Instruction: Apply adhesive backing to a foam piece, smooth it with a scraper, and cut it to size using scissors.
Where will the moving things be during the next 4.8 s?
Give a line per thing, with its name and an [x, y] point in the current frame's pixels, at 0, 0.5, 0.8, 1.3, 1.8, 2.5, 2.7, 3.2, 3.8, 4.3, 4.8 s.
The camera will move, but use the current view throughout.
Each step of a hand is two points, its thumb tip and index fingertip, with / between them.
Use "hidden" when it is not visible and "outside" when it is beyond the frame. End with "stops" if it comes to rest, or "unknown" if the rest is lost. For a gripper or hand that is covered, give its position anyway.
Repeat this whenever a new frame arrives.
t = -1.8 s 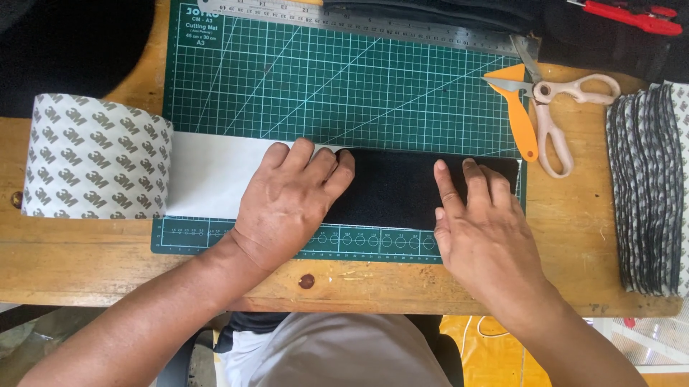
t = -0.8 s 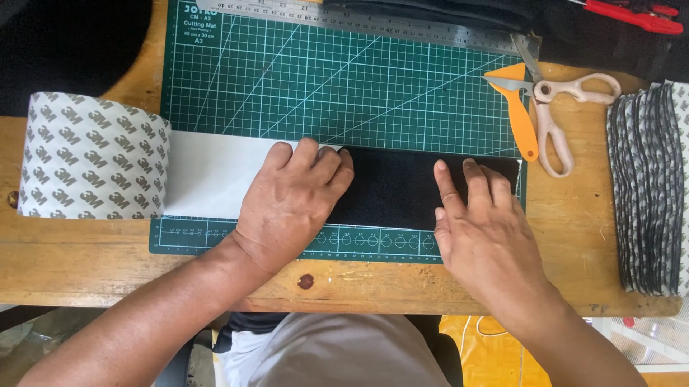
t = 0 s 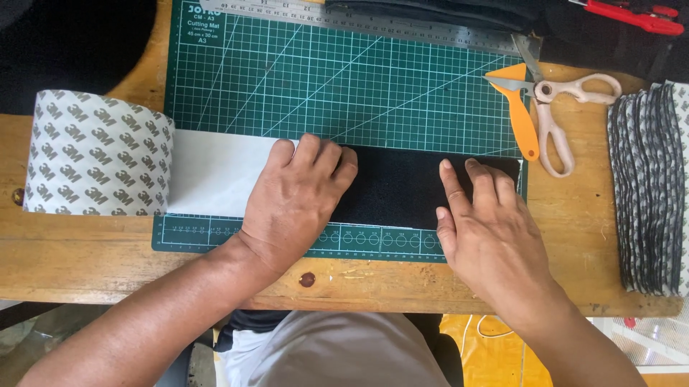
orange plastic scraper: [519, 110] [519, 110] [519, 110] [519, 110] [519, 110] [519, 110] [519, 110] [519, 110] [519, 110] [511, 102] [531, 129]
left hand: [317, 174]/[343, 151] [332, 179]/[338, 163] [327, 172]/[329, 176] [326, 158]/[336, 154] [311, 154]/[341, 151] [300, 147]/[341, 119] [295, 145]/[335, 116] [415, 240]/[424, 168] [399, 233]/[400, 158] [376, 253]/[370, 185] [372, 251]/[364, 183]
right hand: [440, 213]/[445, 164] [446, 215]/[474, 165] [458, 215]/[494, 166] [462, 216]/[491, 168] [462, 217]/[489, 168] [461, 216]/[488, 168] [460, 216]/[489, 168] [461, 217]/[487, 168] [538, 154]/[545, 138] [514, 124]/[535, 126] [548, 140]/[533, 142]

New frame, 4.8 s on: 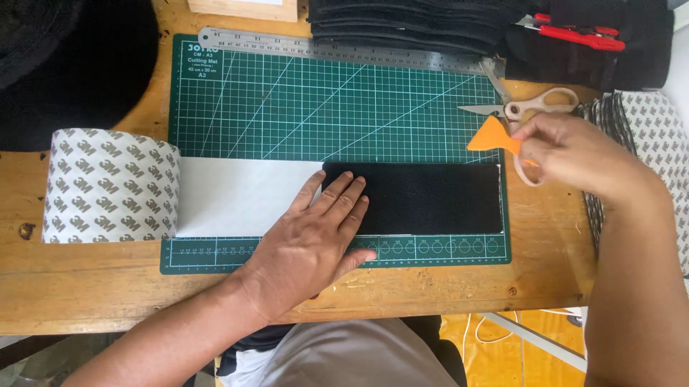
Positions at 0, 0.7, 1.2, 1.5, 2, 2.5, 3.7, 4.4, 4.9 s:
orange plastic scraper: [509, 141] [436, 179] [502, 181] [376, 212] [478, 222] [427, 198] [376, 174] [529, 173] [489, 221]
left hand: [377, 259]/[365, 197] [356, 232]/[358, 195] [314, 208]/[359, 187] [319, 217]/[335, 212] [313, 230]/[337, 212] [336, 256]/[362, 225] [343, 267]/[353, 243] [333, 259]/[358, 230] [333, 260]/[354, 230]
right hand: [525, 149]/[512, 151] [446, 196]/[425, 180] [516, 195]/[501, 174] [389, 229]/[367, 210] [494, 240]/[476, 219] [439, 220]/[423, 193] [390, 195]/[368, 168] [547, 197]/[527, 167] [508, 241]/[485, 215]

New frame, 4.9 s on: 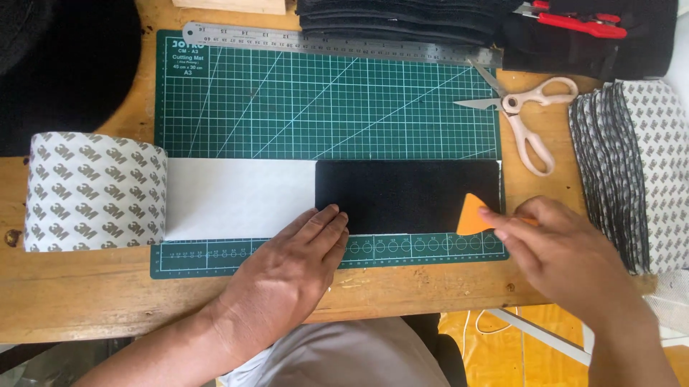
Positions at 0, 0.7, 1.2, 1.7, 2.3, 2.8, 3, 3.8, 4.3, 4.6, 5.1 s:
orange plastic scraper: [486, 217] [463, 62] stops
pale pink scissors: [511, 103] [511, 103] [511, 104] [506, 91] [527, 105] [557, 147] [435, 268] [329, 325] [321, 316] [317, 302] [310, 281]
left hand: [326, 262]/[348, 230] [324, 244]/[333, 208] [287, 222]/[294, 188] [303, 229]/[311, 199] [307, 225]/[311, 198] [346, 175]/[341, 171] [354, 167]/[343, 163] [346, 163]/[330, 165] [350, 156]/[324, 158] [354, 157]/[322, 157] [356, 152]/[328, 157]
right hand: [505, 237]/[482, 211] [516, 99]/[543, 45] [534, 148]/[538, 94] [542, 127]/[530, 90] [559, 142]/[556, 95] [571, 208]/[544, 165] [454, 333]/[420, 288] [344, 386]/[318, 331] [328, 380]/[316, 313] [318, 364]/[310, 307] [305, 341]/[297, 307]

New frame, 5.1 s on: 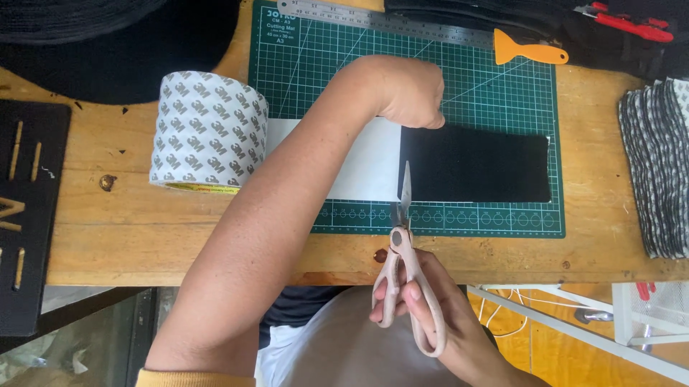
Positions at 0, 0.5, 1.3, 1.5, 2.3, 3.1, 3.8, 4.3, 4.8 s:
pale pink scissors: [398, 239] [399, 231] [397, 229] [397, 230] [398, 229] [399, 228] [399, 219] [400, 213] [400, 210]
right hand: [409, 286]/[384, 263] [408, 284]/[385, 255] [408, 280]/[387, 253] [407, 278]/[386, 254] [406, 277]/[387, 256] [405, 274]/[391, 257] [406, 265]/[390, 255] [407, 257]/[392, 249] [405, 252]/[391, 247]

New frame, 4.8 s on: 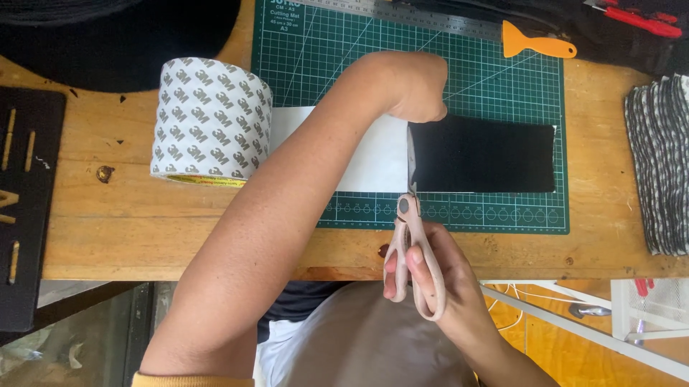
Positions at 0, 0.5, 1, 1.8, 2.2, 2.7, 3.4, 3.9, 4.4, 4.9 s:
black rectangular foam piece: [482, 155] [483, 151] [484, 152] [486, 151] [486, 150] [487, 151] [489, 142] [497, 149] stops
pale pink scissors: [406, 205] [409, 206] [411, 200] [414, 187] [413, 183] [415, 177] [423, 206] [531, 171] [521, 82] [499, 64]
left hand: [436, 109]/[416, 112] [437, 106]/[420, 105] [429, 104]/[421, 105] [438, 107]/[425, 108] [441, 106]/[423, 106] [449, 109]/[424, 107] [440, 101]/[429, 109] [471, 119]/[442, 119] [221, 180]/[122, 133] [269, 183]/[168, 136]
right hand: [411, 248]/[395, 242] [416, 250]/[399, 231] [413, 245]/[399, 227] [412, 228]/[400, 213] [410, 224]/[398, 203] [411, 217]/[402, 216] [432, 261]/[419, 239] [522, 230]/[519, 192] [539, 126]/[535, 74] [519, 109]/[514, 58]

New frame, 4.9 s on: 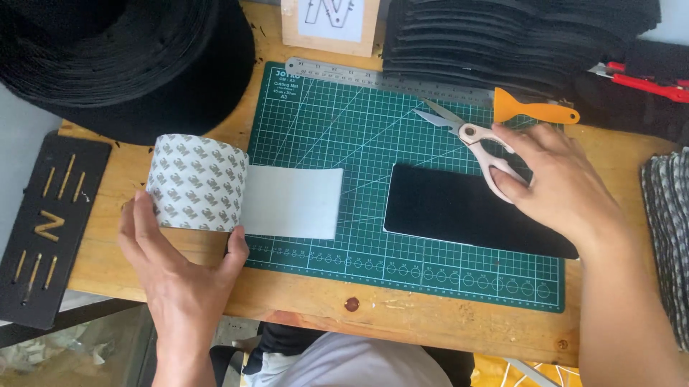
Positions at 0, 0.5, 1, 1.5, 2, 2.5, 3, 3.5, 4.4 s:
black rectangular foam piece: [479, 210] [479, 210] [479, 210] [479, 210] [477, 213] [462, 158] [451, 155] [433, 180] [442, 223]
pale pink scissors: [470, 133] [476, 129] [490, 122] stops
left hand: [235, 231]/[140, 194] [237, 228]/[160, 186] [243, 227]/[210, 201] [251, 202]/[194, 166] [400, 209]/[383, 142] [383, 161]/[392, 143] [369, 152]/[377, 139] [366, 176]/[382, 166] [381, 215]/[392, 178]
right hand: [494, 175]/[492, 126] [506, 172]/[504, 125] [528, 153]/[516, 126] [527, 182]/[534, 151] [501, 205]/[511, 190] [520, 179]/[540, 172] [507, 186]/[523, 177] [484, 222]/[488, 202] [561, 128]/[572, 113]

